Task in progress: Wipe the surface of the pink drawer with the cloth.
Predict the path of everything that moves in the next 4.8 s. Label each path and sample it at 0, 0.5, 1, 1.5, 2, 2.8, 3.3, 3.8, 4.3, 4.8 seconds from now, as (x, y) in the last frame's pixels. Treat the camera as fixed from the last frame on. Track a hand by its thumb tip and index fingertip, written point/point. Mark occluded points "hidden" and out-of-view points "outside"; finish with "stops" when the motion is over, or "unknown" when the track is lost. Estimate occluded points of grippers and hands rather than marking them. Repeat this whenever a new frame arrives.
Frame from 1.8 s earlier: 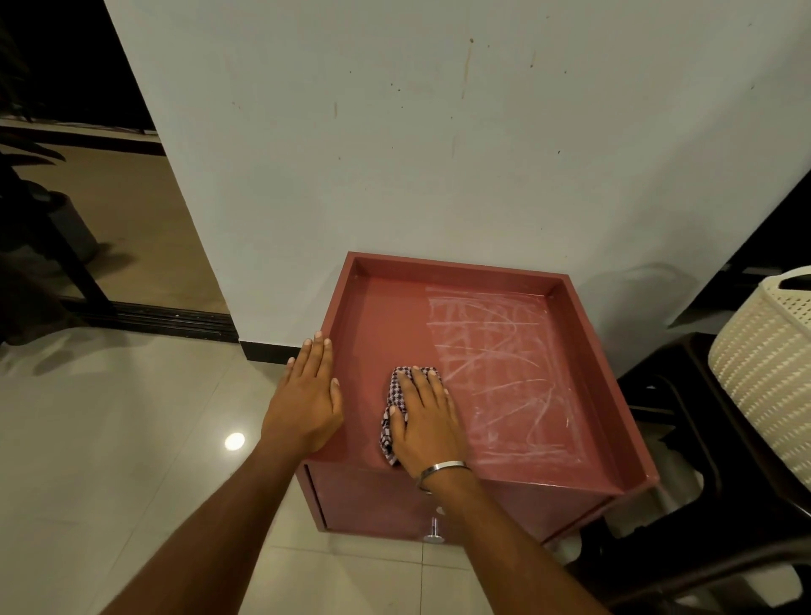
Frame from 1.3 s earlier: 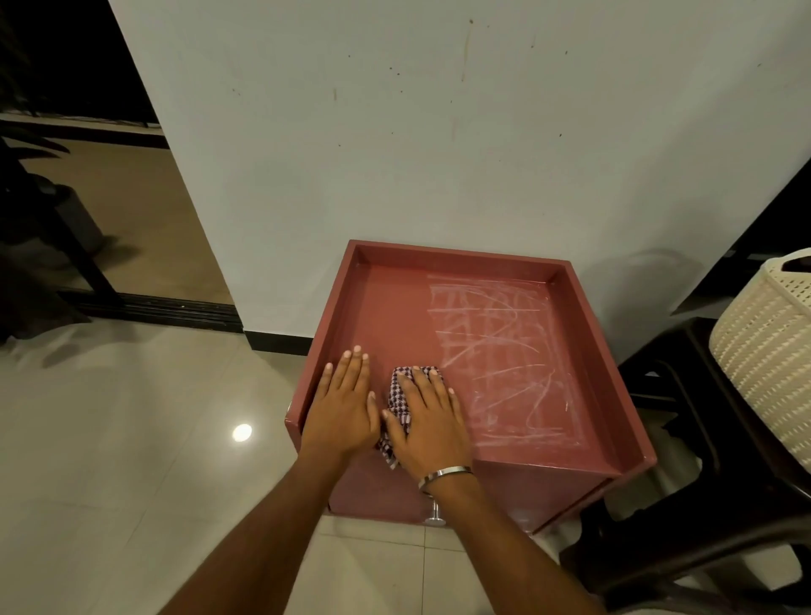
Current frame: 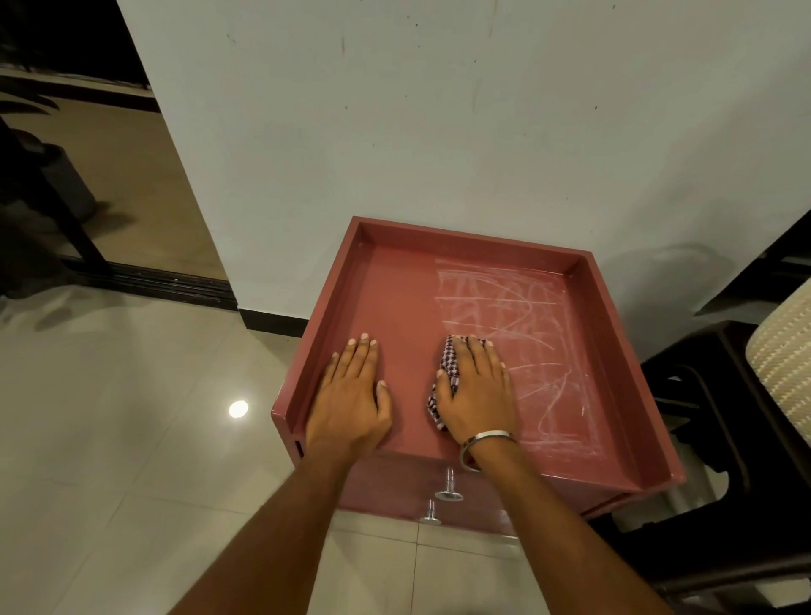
checkered cloth: (449, 373) (434, 342) (426, 320) (422, 304) (432, 289) (443, 277) (438, 271) (424, 272) (451, 287) (480, 303)
right hand: (445, 371)/(460, 335) (430, 340)/(441, 310) (425, 319)/(436, 292) (418, 304)/(432, 278) (426, 290)/(439, 266) (440, 277)/(450, 255) (436, 272)/(442, 252) (427, 275)/(434, 252) (446, 287)/(457, 265) (474, 305)/(486, 281)

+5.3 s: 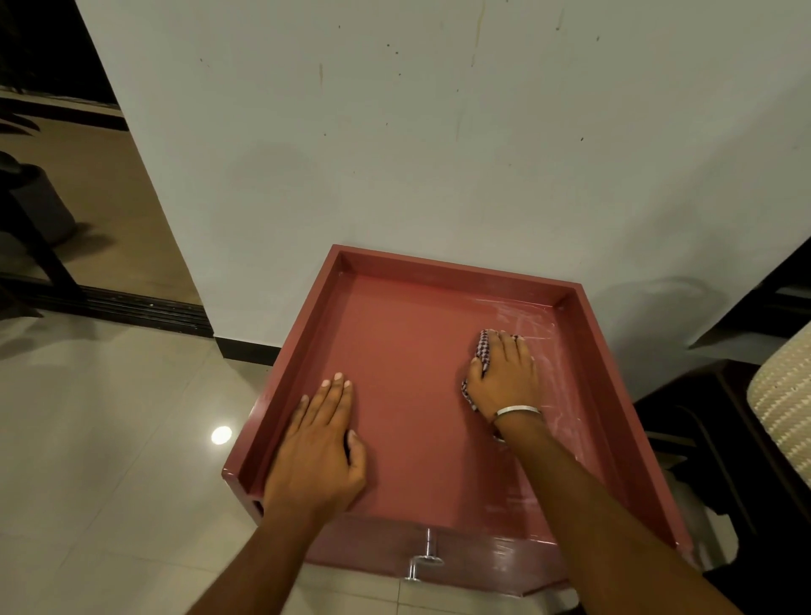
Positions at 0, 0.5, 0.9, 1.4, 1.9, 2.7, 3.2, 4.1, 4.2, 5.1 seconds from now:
checkered cloth: (482, 359) (483, 381) (471, 411) (486, 444) (499, 459) (560, 450) (548, 420) (544, 381) (543, 379) (510, 354)
left hand: (353, 431)/(347, 377) (353, 433)/(347, 378) (354, 433)/(345, 378) (355, 432)/(345, 378) (355, 434)/(346, 381) (426, 445)/(417, 395) stops
right hand: (478, 361)/(493, 331) (482, 381)/(494, 348) (474, 415)/(483, 372) (486, 450)/(492, 399) (491, 458)/(509, 411) (554, 456)/(564, 413) (547, 422)/(557, 388) (541, 382)/(551, 353) (541, 380)/(552, 351) (513, 354)/(520, 329)

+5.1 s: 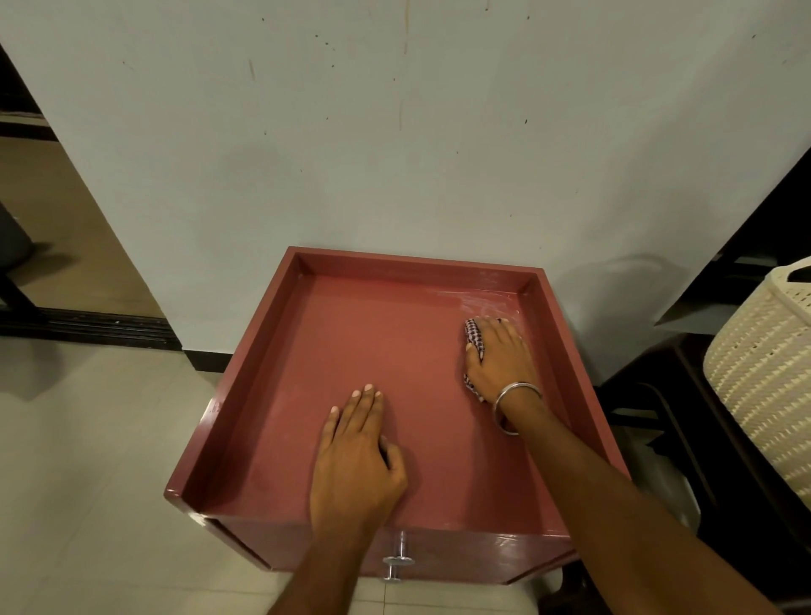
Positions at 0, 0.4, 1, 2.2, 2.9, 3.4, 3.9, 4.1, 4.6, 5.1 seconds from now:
checkered cloth: (474, 345) (489, 332) (485, 320) (469, 303) (493, 307) (494, 315) (496, 326) (503, 351) (517, 426) (530, 485)
left hand: (385, 440)/(379, 389) (387, 442)/(379, 389) (387, 444)/(383, 397) (389, 445)/(382, 395) (389, 444)/(384, 393) (388, 441)/(384, 391) (386, 440)/(378, 386) (387, 443)/(377, 391) (384, 450)/(375, 397) (372, 490)/(360, 428)
right hand: (476, 345)/(483, 318) (483, 333)/(493, 309) (476, 321)/(487, 300) (457, 306)/(464, 290) (498, 308)/(502, 291) (494, 316)/(496, 297) (498, 328)/(503, 307) (504, 353)/(508, 327) (506, 429)/(520, 395) (520, 492)/(531, 448)

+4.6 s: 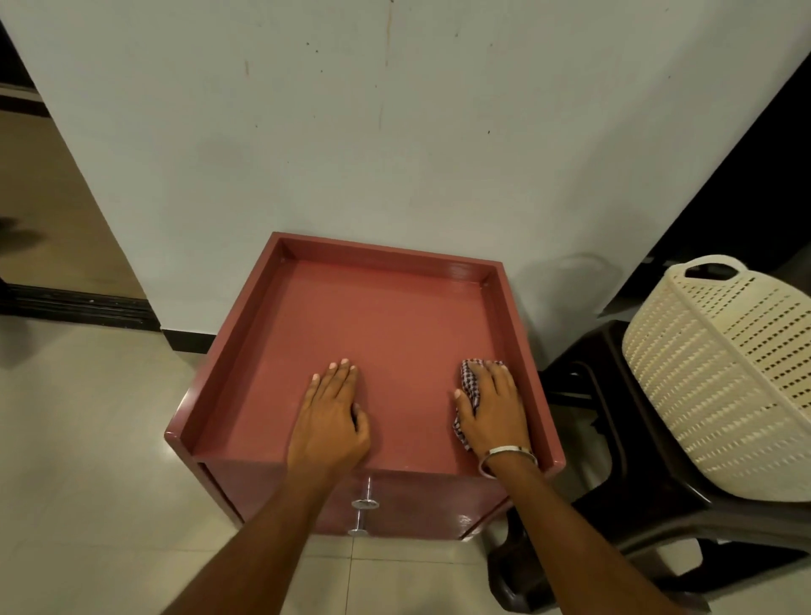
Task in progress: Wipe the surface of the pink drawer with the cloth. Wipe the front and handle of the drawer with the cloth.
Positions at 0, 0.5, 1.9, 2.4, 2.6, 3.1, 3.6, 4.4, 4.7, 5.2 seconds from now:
checkered cloth: (470, 392) (477, 437) (331, 487) (340, 579) (331, 597) (359, 592) (368, 549) (361, 529) stops
left hand: (356, 406)/(349, 364) (345, 434)/(336, 388) (339, 478)/(334, 469) outside/(358, 562) outside/(347, 576) (336, 584)/(359, 567) (361, 550)/(342, 525) (350, 509)/(339, 506) stops
right hand: (461, 394)/(474, 366) (469, 441)/(480, 408) (317, 516)/(334, 463) (362, 564)/(363, 524) unknown

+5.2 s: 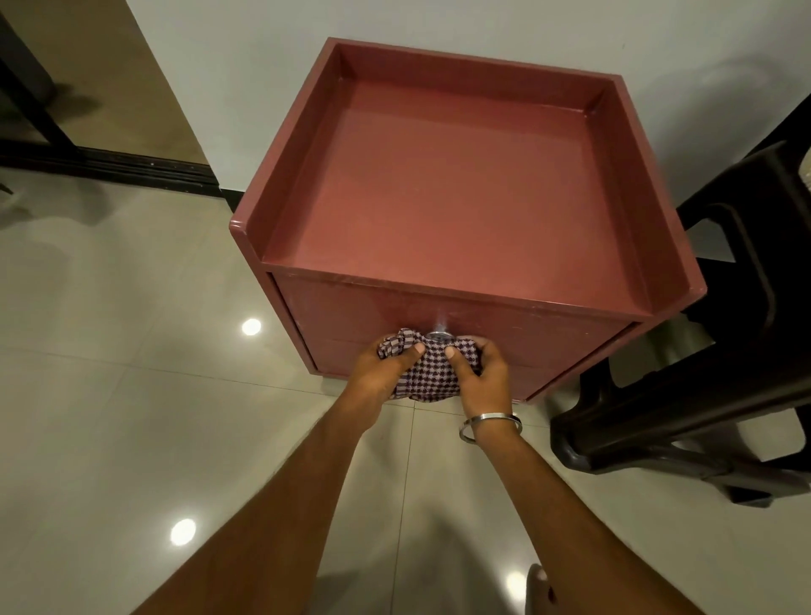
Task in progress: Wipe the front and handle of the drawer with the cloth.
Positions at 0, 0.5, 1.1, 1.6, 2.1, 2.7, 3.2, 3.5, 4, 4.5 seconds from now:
checkered cloth: (430, 366) (428, 367) (426, 360) (422, 361) (429, 366) (422, 381) (417, 421) (424, 407) (416, 395) (416, 398)
left hand: (423, 341)/(410, 337) (426, 347)/(409, 334) (425, 340)/(412, 336) (418, 336)/(400, 340) (418, 346)/(407, 333) (413, 365)/(405, 350) (412, 422)/(407, 397) (423, 403)/(415, 386) (415, 380)/(406, 372) (415, 377)/(407, 374)
right hand: (448, 349)/(457, 341) (442, 350)/(458, 343) (447, 334)/(459, 332) (438, 332)/(457, 335) (445, 353)/(462, 343) (442, 365)/(454, 354) (428, 421)/(436, 408) (431, 408)/(440, 399) (429, 387)/(436, 375) (428, 380)/(436, 378)

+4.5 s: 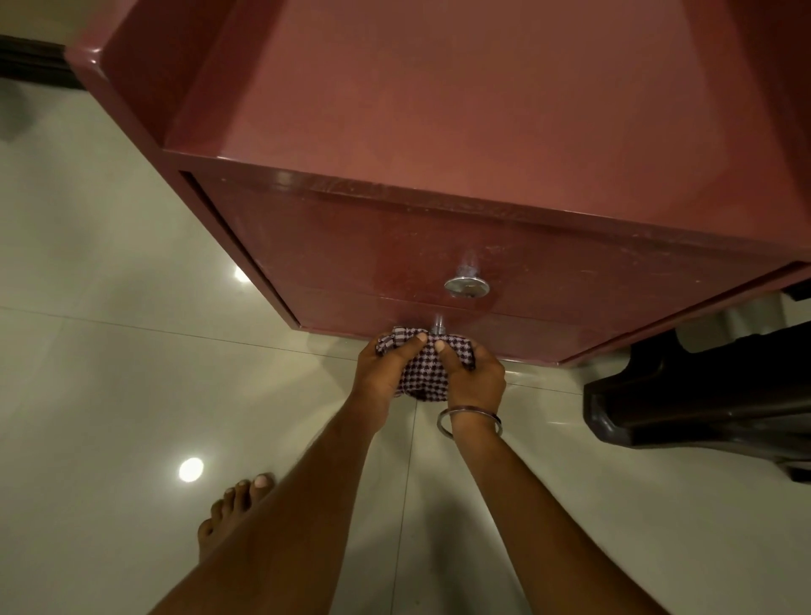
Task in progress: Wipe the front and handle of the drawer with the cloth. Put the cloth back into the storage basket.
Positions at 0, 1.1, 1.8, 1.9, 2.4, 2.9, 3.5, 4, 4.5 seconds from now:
checkered cloth: (426, 363) (426, 365) (426, 367) (429, 367) (428, 368) (434, 342) (520, 314) hidden hidden
left hand: (425, 336)/(414, 332) (425, 343)/(415, 334) (426, 343)/(413, 338) (425, 344)/(413, 336) (419, 347)/(411, 333) (424, 322)/(415, 301) (499, 289)/(477, 246) unknown
right hand: (442, 341)/(452, 337) (442, 349)/(446, 347) (441, 343)/(449, 343) (441, 347)/(450, 344) (443, 352)/(449, 342) (457, 319)/(470, 307) (558, 323)/(554, 285) unknown

